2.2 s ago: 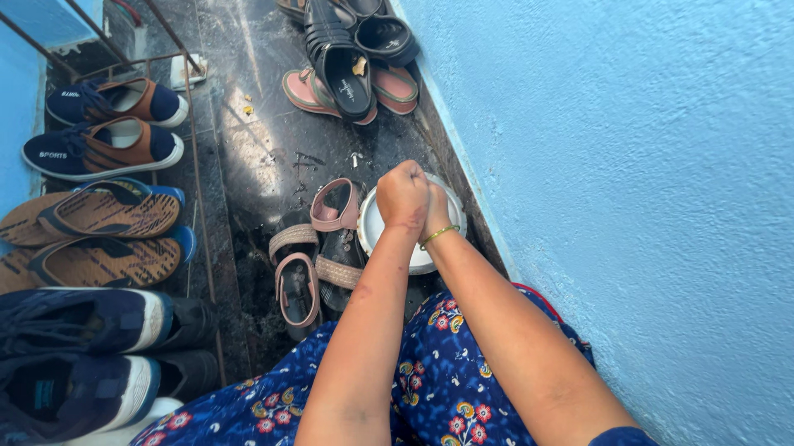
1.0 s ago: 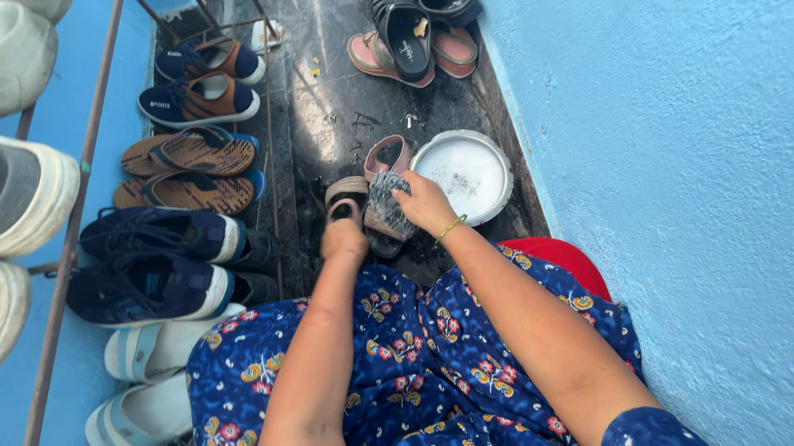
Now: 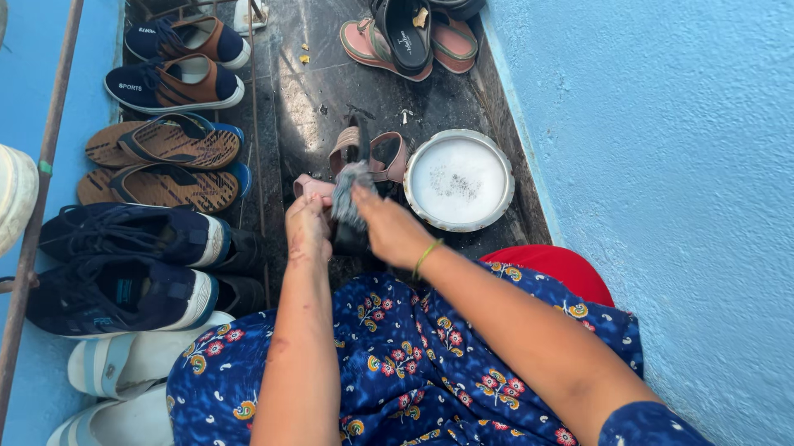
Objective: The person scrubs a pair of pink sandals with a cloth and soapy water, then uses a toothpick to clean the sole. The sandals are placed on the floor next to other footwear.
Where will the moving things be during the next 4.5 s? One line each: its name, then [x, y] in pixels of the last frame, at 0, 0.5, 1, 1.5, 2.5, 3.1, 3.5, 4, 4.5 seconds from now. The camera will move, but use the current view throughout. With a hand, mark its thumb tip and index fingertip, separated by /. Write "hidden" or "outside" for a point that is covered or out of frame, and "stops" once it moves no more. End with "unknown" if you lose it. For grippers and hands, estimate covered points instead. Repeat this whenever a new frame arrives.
grey cloth: [351, 195] [342, 208] [332, 199] [391, 230] [409, 160] [403, 189] [387, 176] [386, 160] [362, 196]
pink ankle-strap sandal with black sole: [347, 186] [339, 170] [335, 160] [325, 166] [343, 209] [349, 233] [352, 207] [364, 201] [360, 211]
left hand: [316, 192]/[327, 198] [303, 190]/[319, 190] [297, 190]/[309, 183] [279, 180]/[295, 186] [300, 178]/[310, 192] [313, 190]/[324, 199] [338, 197]/[328, 207] [348, 174]/[357, 188] [344, 178]/[350, 184]
right hand: [378, 227]/[352, 198] [384, 233]/[346, 222] [372, 224]/[331, 214] [403, 199]/[386, 198] [438, 137]/[431, 123] [391, 164]/[390, 147] [370, 192]/[388, 157] [379, 167]/[388, 147] [375, 192]/[351, 177]

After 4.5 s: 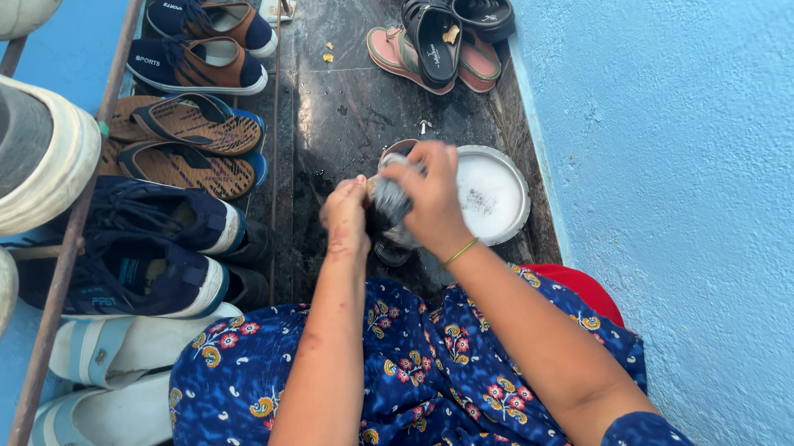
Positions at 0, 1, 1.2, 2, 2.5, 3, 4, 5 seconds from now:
grey cloth: [393, 198] [383, 197] [398, 202] [383, 219] [375, 197] [404, 219] [454, 198] [475, 178]
pink ankle-strap sandal with black sole: [375, 213] [349, 200] [348, 193] [335, 185] [317, 175] [299, 206] [364, 197] [364, 197]
left hand: [362, 178]/[367, 185] [310, 189]/[327, 183] [298, 190]/[322, 184] [289, 179]/[306, 175] [280, 176]/[298, 155] [280, 186]/[292, 173] [350, 173]/[356, 170] [467, 180]/[461, 161]
right hand: [406, 196]/[387, 178] [403, 211]/[384, 161] [414, 189]/[402, 153] [382, 239]/[372, 221] [382, 232]/[370, 196] [426, 190]/[407, 177] [470, 200]/[465, 194] [499, 156]/[490, 166]

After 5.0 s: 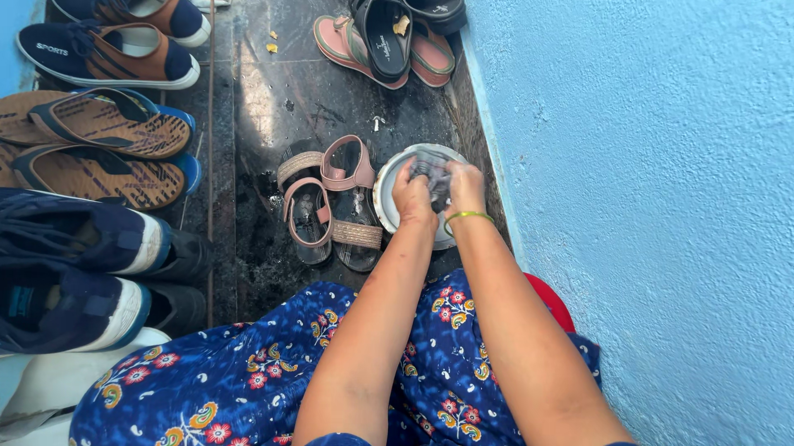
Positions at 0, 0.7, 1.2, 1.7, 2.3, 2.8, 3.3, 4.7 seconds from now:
grey cloth: [433, 177] hidden hidden hidden [441, 190] [426, 165] [422, 164] [392, 176]
pink ankle-strap sandal with black sole: [306, 204] [306, 204] [306, 204] [306, 204] [306, 204] [319, 203] stops
left hand: [425, 179]/[419, 158] [450, 159]/[459, 160] [461, 151]/[464, 155] [457, 150]/[463, 154] [435, 151]/[419, 130] [348, 178]/[315, 172] [346, 148]/[340, 149] [202, 150]/[290, 167]
right hand: [456, 155]/[447, 165] [479, 143]/[429, 153] [461, 147]/[442, 153] [457, 151]/[441, 152] [453, 142]/[437, 151] [448, 134]/[441, 148] [444, 132]/[438, 146] [410, 168]/[401, 157]

